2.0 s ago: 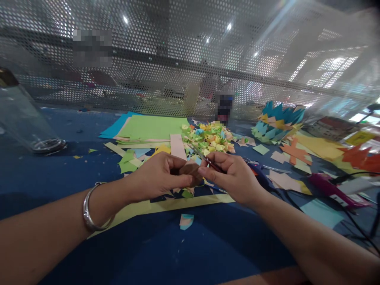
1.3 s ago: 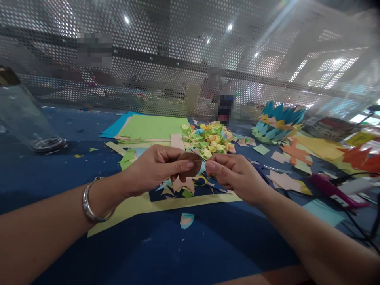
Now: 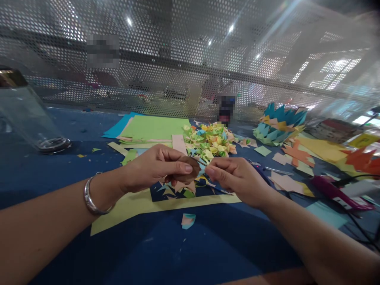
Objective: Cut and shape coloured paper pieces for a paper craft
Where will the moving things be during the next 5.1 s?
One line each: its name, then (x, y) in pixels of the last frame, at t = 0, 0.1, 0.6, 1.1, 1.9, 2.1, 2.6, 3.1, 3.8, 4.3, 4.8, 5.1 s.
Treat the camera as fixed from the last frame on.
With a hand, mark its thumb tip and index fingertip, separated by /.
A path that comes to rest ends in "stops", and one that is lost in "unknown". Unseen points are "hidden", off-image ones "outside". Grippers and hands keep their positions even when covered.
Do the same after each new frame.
brown cardboard disc: (189, 169) (188, 169) (189, 170) (182, 180) (158, 203) stops
small dark thread snips: (202, 163) (202, 163) (202, 163) (212, 166) (213, 167) (212, 168) (213, 164) (213, 167) (213, 161) (213, 160) (208, 159) (206, 157)
pale pink paper circle: hidden hidden hidden hidden hidden hidden (170, 181) (166, 198) (157, 230) stops
pale yellow-green paper rectangle: (123, 208) (123, 208) (123, 208) (123, 208) (123, 208) (123, 208) (123, 208) (123, 208) (123, 208) (123, 208) (144, 173) (181, 178)
left hand: (195, 169)/(188, 181) (195, 169)/(189, 181) (196, 171)/(189, 181) (190, 184)/(186, 176) (177, 175)/(175, 170) (179, 192)/(179, 184) (175, 174)/(178, 172) (193, 215)/(190, 217) (147, 183)/(152, 177) (134, 193)/(131, 182) (155, 159)/(154, 157) (185, 169)/(187, 170)
right hand: (205, 169)/(218, 183) (206, 169)/(218, 183) (206, 166)/(218, 182) (202, 169)/(222, 176) (204, 170)/(221, 176) (204, 171)/(221, 177) (206, 169)/(223, 175) (206, 172)/(222, 177) (205, 169)/(219, 172) (205, 168)/(219, 172) (203, 167)/(213, 172) (203, 168)/(208, 170)

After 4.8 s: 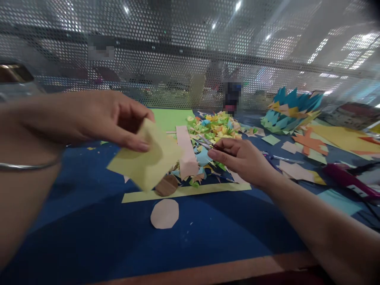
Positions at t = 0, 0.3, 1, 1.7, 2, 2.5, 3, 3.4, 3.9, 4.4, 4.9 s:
small dark thread snips: (211, 146) (209, 144) (206, 145) (206, 146) (206, 148) (206, 149) (205, 149) (204, 149) stops
pale yellow-green paper rectangle: (146, 157) (184, 162) (176, 157) (175, 157) (175, 158) (174, 158) (174, 161) (173, 163) (173, 166) (173, 168) (174, 171)
left hand: (158, 146)/(157, 145) (188, 156)/(191, 157) (194, 146)/(187, 145) (194, 146)/(189, 145) (194, 148)/(190, 145) (194, 147)/(189, 146) (194, 149)/(190, 148) (194, 152)/(191, 150) (196, 152)/(193, 153) (198, 152)/(196, 156) (200, 156)/(196, 161)
right hand: (207, 154)/(217, 159) (206, 154)/(212, 157) (209, 152)/(219, 165) (208, 154)/(224, 167) (208, 155)/(223, 168) (208, 154)/(220, 168) (208, 154)/(220, 169) stops

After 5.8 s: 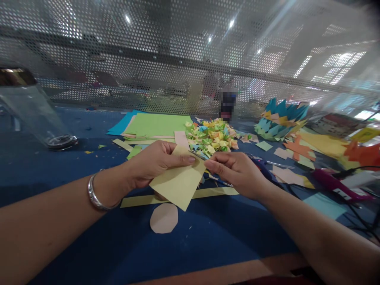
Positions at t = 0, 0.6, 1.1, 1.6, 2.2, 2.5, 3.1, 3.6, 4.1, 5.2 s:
small dark thread snips: (202, 158) (203, 155) (203, 155) (203, 156) (203, 156) (203, 157) (201, 159) (200, 159) (203, 158) (215, 165)
pale yellow-green paper rectangle: (179, 177) (184, 172) (185, 174) (186, 177) (187, 179) (187, 181) (187, 186) (185, 185) (157, 178) hidden
left hand: (199, 160)/(198, 164) (194, 152)/(192, 156) (194, 153)/(192, 158) (197, 155)/(194, 160) (197, 156)/(196, 162) (198, 158)/(195, 164) (200, 162)/(198, 168) (199, 162)/(198, 168) (175, 167)/(172, 168) (191, 171)/(188, 174)
right hand: (205, 163)/(219, 176) (207, 159)/(222, 173) (206, 162)/(221, 175) (205, 163)/(221, 175) (206, 161)/(220, 174) (204, 162)/(220, 175) (203, 163)/(219, 176) (203, 164)/(220, 176) (203, 162)/(219, 175) (211, 168)/(221, 170)

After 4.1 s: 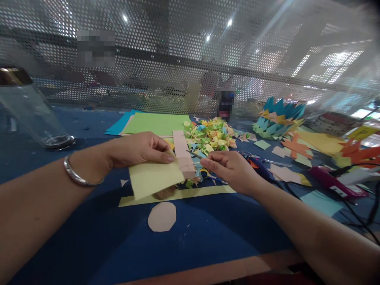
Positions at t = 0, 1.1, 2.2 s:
small dark thread snips: (201, 158) (213, 164) (224, 181)
pale yellow-green paper rectangle: (154, 177) hidden (113, 186)
left hand: (172, 167)/(170, 168) (189, 170)/(186, 173) (225, 162)/(222, 159)
right hand: (200, 161)/(217, 174) (209, 167)/(219, 169) unknown

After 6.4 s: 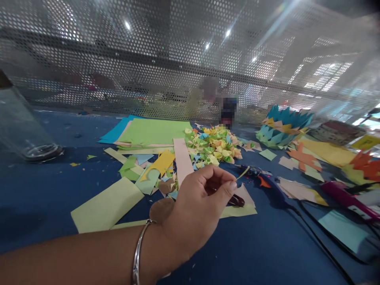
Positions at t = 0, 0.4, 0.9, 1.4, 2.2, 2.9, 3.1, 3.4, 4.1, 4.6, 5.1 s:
thin yellow-green paper sliver: (243, 173) (229, 164) (218, 166) (213, 172) (204, 182) (210, 183) (210, 183) (209, 184) (211, 183) (209, 178) (209, 184)
left hand: (238, 181)/(236, 186) (230, 173)/(225, 179) (227, 170)/(218, 174) (213, 179)/(213, 182) (206, 175)/(202, 183) (213, 187)/(206, 194) (214, 187)/(207, 195) (216, 191)/(209, 197) (215, 188)/(211, 198) (213, 191)/(209, 196) (215, 186)/(210, 197)

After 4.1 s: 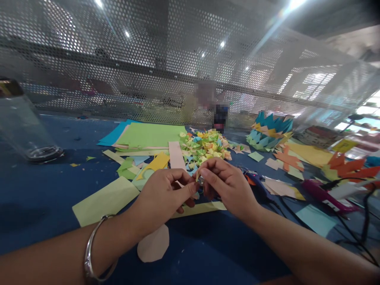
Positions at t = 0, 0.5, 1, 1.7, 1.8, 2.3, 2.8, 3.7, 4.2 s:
thin yellow-green paper sliver: (198, 179) (196, 175) (196, 180) (197, 181) (197, 181) (199, 183) (200, 185) (175, 162) (181, 169)
left hand: (201, 183)/(198, 191) (199, 186)/(197, 190) (201, 181)/(198, 192) (202, 181)/(199, 194) (202, 181)/(198, 195) (204, 186)/(200, 197) (204, 191)/(200, 203) (186, 163)/(177, 159) (191, 170)/(185, 166)
right hand: (201, 170)/(200, 174) (198, 173)/(195, 174) (198, 175)/(198, 179) (198, 175)/(198, 181) (197, 174)/(198, 181) (197, 176)/(200, 182) (198, 176)/(202, 184) (207, 188)/(206, 190) (215, 192)/(217, 195)

